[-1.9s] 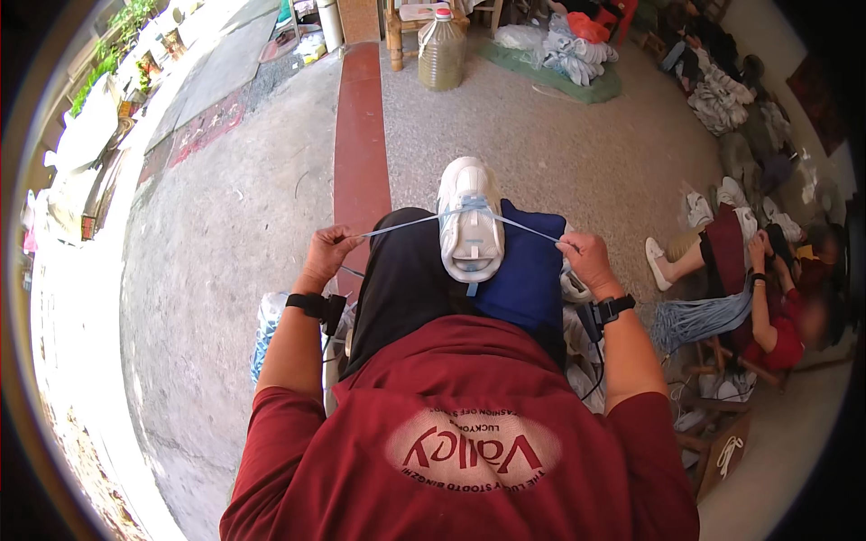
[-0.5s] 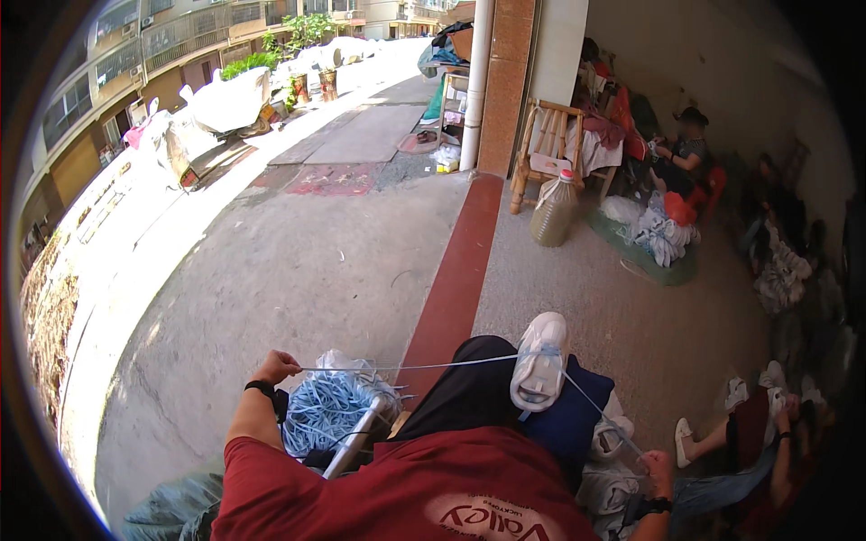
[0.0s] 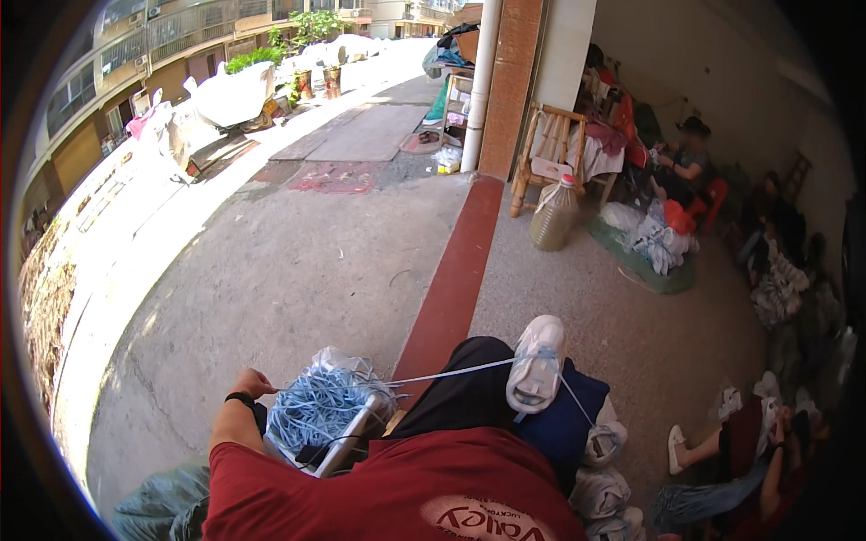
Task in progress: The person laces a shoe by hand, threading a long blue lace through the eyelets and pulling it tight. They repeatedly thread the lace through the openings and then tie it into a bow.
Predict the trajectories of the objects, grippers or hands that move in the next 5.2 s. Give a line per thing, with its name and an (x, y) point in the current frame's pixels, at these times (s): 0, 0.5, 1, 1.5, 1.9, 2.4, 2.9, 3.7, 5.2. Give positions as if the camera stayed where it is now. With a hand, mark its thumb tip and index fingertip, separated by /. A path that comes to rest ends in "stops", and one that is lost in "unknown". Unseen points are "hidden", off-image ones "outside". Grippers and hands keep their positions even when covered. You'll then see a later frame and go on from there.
left hand: (273, 391)/(266, 390) (371, 374)/(367, 379) (512, 361)/(508, 359) (512, 352)/(505, 351) (509, 353)/(502, 353) (516, 352)/(511, 354) (518, 347)/(513, 351) (529, 355)/(521, 355) (536, 352)/(533, 352)
right hand: outside (630, 508)/(630, 510) (563, 366)/(565, 364) (555, 364)/(557, 365) (550, 366)/(553, 367) (550, 371)/(551, 372) (554, 366)/(552, 367) (551, 361)/(561, 361) (601, 370)/(599, 374)

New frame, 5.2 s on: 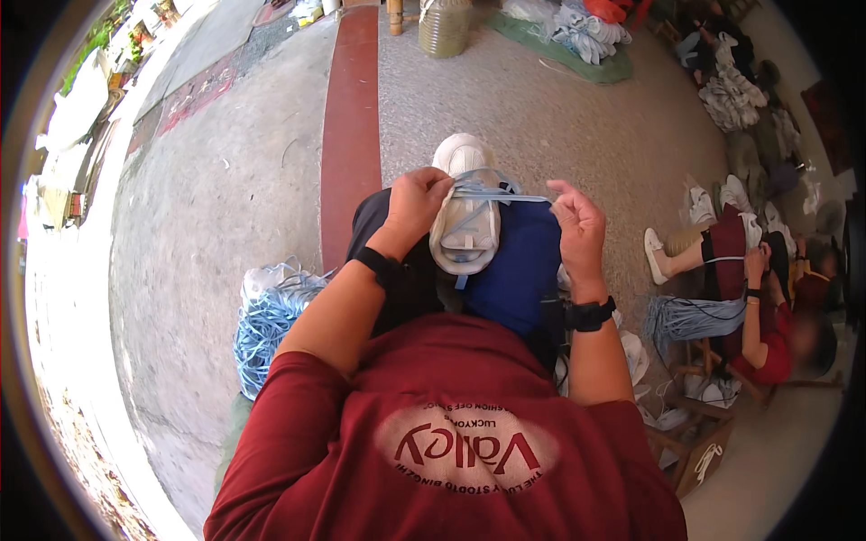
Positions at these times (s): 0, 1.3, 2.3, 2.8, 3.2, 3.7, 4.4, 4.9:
left hand: (456, 190)/(452, 189) (448, 189)/(448, 179) (461, 192)/(456, 195) (450, 206)/(454, 199) (445, 181)/(443, 176) (445, 180)/(445, 177) (445, 183)/(436, 183) (400, 192)/(395, 196)
right hand: (551, 200)/(549, 206) (486, 201)/(488, 194) (491, 182)/(492, 177) (492, 192)/(487, 188) (497, 189)/(491, 188) (482, 196)/(494, 208) (495, 198)/(498, 201) (557, 230)/(560, 223)

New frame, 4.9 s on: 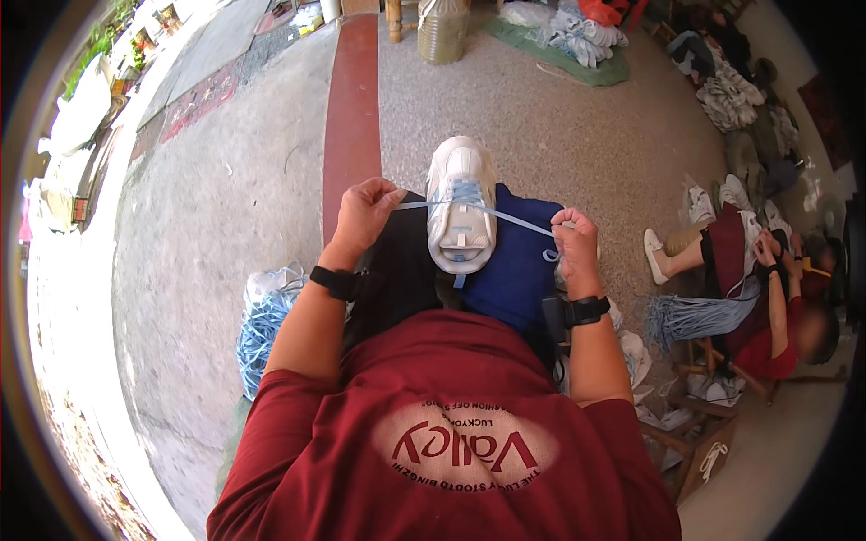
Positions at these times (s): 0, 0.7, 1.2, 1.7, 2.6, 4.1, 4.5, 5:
left hand: (399, 194)/(394, 198) (282, 265)/(282, 264) (238, 331)/(235, 335) (406, 240)/(398, 242) (429, 209)/(421, 213) (438, 198)/(436, 197) (442, 197)/(439, 194) (455, 204)/(446, 208)
right hand: (554, 229)/(557, 222) (630, 296)/(629, 305) (641, 372)/(639, 378) (496, 233)/(508, 234) (482, 197)/(488, 201) (457, 209)/(457, 205) stops

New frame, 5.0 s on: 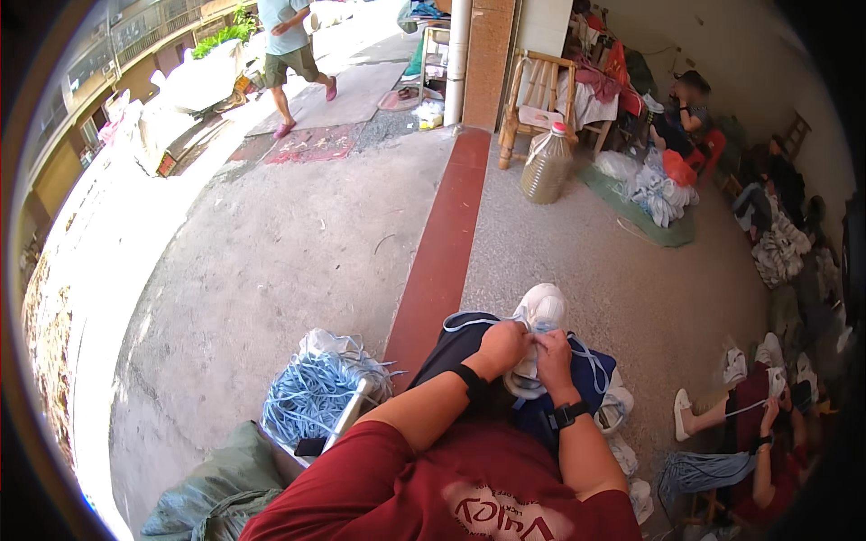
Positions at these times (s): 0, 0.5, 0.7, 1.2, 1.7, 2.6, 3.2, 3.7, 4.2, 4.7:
light blue shoelace: (541, 329) (536, 329) (546, 333) (542, 330) (545, 332) (544, 331) (561, 337) (542, 332) stops
left hand: (530, 339)/(521, 340) (522, 337)/(520, 335) (526, 343)/(527, 332) (520, 342)/(520, 340) (524, 341)/(521, 341) (522, 339)/(520, 340) (553, 336)/(552, 335) (526, 355)/(524, 360) (526, 362)/(523, 364) (530, 340)/(526, 334)
right hand: (536, 342)/(535, 337) (532, 342)/(534, 341) (563, 365)/(565, 366) (544, 354)/(545, 346) (565, 352)/(568, 353) (566, 351)/(563, 349) (565, 344)/(563, 344) (551, 348)/(548, 348) (546, 346)/(543, 343) (540, 350)/(539, 347)

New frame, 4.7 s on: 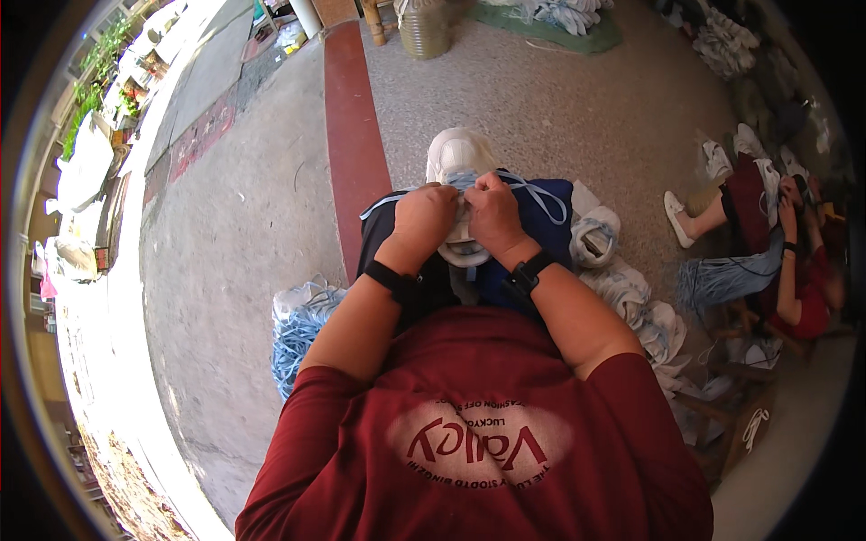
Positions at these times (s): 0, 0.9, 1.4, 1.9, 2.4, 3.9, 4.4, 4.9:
left hand: (455, 199)/(448, 195) (354, 188)/(357, 199) (372, 212)/(365, 198) (440, 187)/(436, 186) (447, 183)/(446, 199) (282, 261)/(282, 262) (276, 322)/(273, 328) (434, 232)/(430, 234)
right hand: (472, 204)/(470, 202) (592, 189)/(586, 195) (558, 208)/(560, 193) (494, 181)/(494, 179) (484, 180)/(493, 192) (650, 260)/(653, 264) (668, 321)/(672, 329) (498, 221)/(507, 223)

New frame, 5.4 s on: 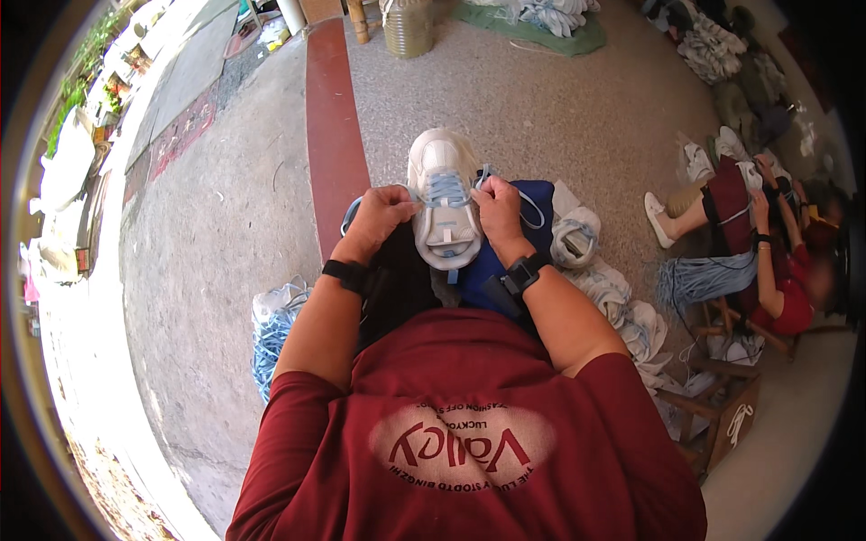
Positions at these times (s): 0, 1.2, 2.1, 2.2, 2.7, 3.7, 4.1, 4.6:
left hand: (418, 206)/(410, 212) (462, 210)/(457, 210) (418, 201)/(419, 205) (427, 196)/(427, 196) (428, 202)/(424, 200) (458, 207)/(450, 205) (429, 222)/(427, 220) (326, 251)/(327, 247)
right hand: (471, 191)/(479, 197) (472, 200)/(472, 199) (445, 212)/(444, 207) (446, 212)/(441, 201) (453, 208)/(440, 198) (532, 220)/(526, 232) (553, 225)/(554, 237) (573, 226)/(572, 217)

